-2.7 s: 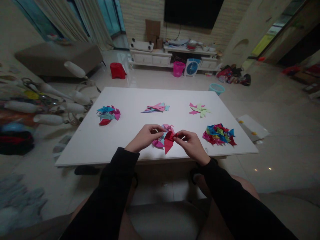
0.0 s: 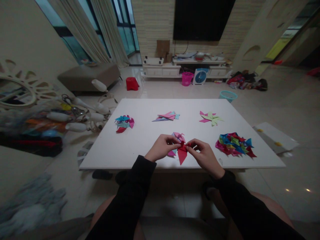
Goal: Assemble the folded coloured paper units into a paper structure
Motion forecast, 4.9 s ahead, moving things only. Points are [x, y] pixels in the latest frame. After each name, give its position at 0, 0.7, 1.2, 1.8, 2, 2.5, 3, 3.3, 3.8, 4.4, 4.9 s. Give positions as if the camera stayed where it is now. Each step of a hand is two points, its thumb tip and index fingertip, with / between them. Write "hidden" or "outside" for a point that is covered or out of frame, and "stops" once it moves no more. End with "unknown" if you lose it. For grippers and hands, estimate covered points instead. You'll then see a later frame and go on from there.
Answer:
red paper crane: [182, 152] [182, 152] [182, 151] [182, 150] [181, 148] [184, 145] [191, 146] [188, 144] [184, 141] stops
left hand: [183, 146]/[181, 146] [183, 146]/[181, 146] [182, 146]/[181, 145] [182, 144]/[180, 145] [181, 143]/[179, 144] [177, 142]/[177, 140] [170, 137]/[171, 134] [162, 134]/[165, 130] [158, 134]/[161, 130] [146, 129]/[148, 126] [133, 124]/[134, 122]
right hand: [186, 147]/[185, 148] [187, 147]/[186, 148] [186, 146]/[186, 148] [187, 145]/[186, 146] [187, 145]/[185, 146] [191, 143]/[189, 144] [194, 145]/[193, 145] [189, 145]/[188, 145] [179, 138]/[180, 136] [127, 139]/[123, 134] [116, 134]/[115, 136]

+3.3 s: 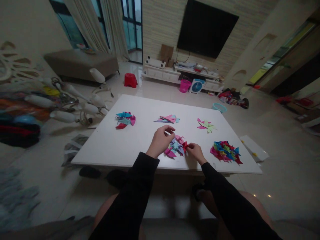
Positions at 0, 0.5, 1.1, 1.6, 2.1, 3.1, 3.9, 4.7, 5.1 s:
red paper crane: [121, 126] [121, 126] [121, 126] hidden hidden [184, 144] [222, 143] hidden hidden
left hand: [173, 135]/[175, 132] [171, 134]/[174, 131] [161, 128]/[163, 125] [148, 122]/[150, 120] [153, 124]/[156, 122] [193, 143]/[191, 142] [193, 143]/[190, 138] unknown
right hand: [188, 148]/[186, 148] [182, 141]/[181, 139] [129, 136]/[124, 131] [117, 130]/[116, 132] unknown

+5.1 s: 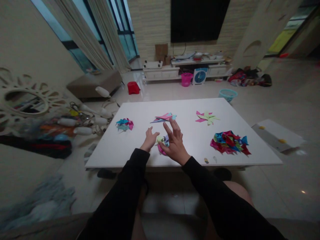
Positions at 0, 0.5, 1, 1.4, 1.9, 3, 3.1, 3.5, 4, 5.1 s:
pale blue paper crane: [123, 127] [123, 127] [123, 128] [166, 131] [171, 141] [171, 136] [173, 135] stops
right hand: [161, 142]/[162, 123] [177, 144]/[183, 123] [174, 148]/[175, 128] [186, 136]/[188, 126] [183, 136]/[180, 134] [173, 137]/[173, 138] [175, 136]/[176, 137] [178, 136]/[178, 136] [178, 137]/[177, 136] [178, 133]/[178, 136]

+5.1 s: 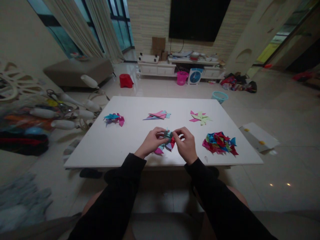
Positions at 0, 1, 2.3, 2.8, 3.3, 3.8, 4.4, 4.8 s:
pale blue paper crane: [169, 135] [168, 137] [162, 133] [164, 137] [167, 136] [165, 135] stops
left hand: [171, 140]/[169, 133] [170, 139]/[168, 133] [169, 135]/[168, 133] [170, 144]/[167, 140] [170, 137]/[171, 139] unknown
right hand: [174, 133]/[173, 136] [174, 133]/[174, 137] [171, 134]/[171, 134] [168, 140]/[168, 144] [168, 142]/[169, 147] [168, 141]/[169, 143] [173, 135]/[173, 134] [175, 133]/[176, 134]

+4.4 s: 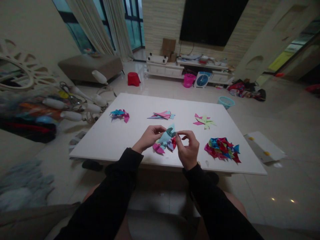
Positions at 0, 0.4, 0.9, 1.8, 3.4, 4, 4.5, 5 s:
pale blue paper crane: [170, 133] [169, 133] [166, 133] [177, 134] [155, 143] hidden hidden hidden
magenta paper crane: [126, 117] [126, 117] [126, 117] [126, 117] [126, 117] [126, 117] [126, 118] [135, 123]
left hand: [170, 134]/[169, 134] [170, 133]/[169, 133] [168, 135]/[166, 133] [158, 129]/[159, 127] [137, 121]/[137, 119] [139, 121]/[139, 119] [134, 116]/[133, 115] [133, 118]/[133, 115]
right hand: [177, 135]/[177, 135] [179, 133]/[180, 134] [182, 133]/[181, 132] [185, 133]/[184, 134] [168, 126]/[168, 130] unknown

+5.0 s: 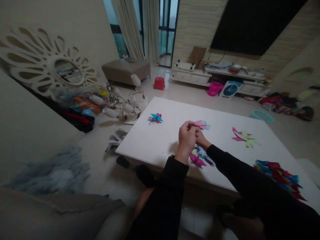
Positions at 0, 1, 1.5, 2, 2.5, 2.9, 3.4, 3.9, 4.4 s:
magenta paper crane: [176, 129] [233, 159] [230, 156] stops
left hand: [196, 128]/[197, 126] [238, 154]/[232, 153] [234, 152]/[227, 151] stops

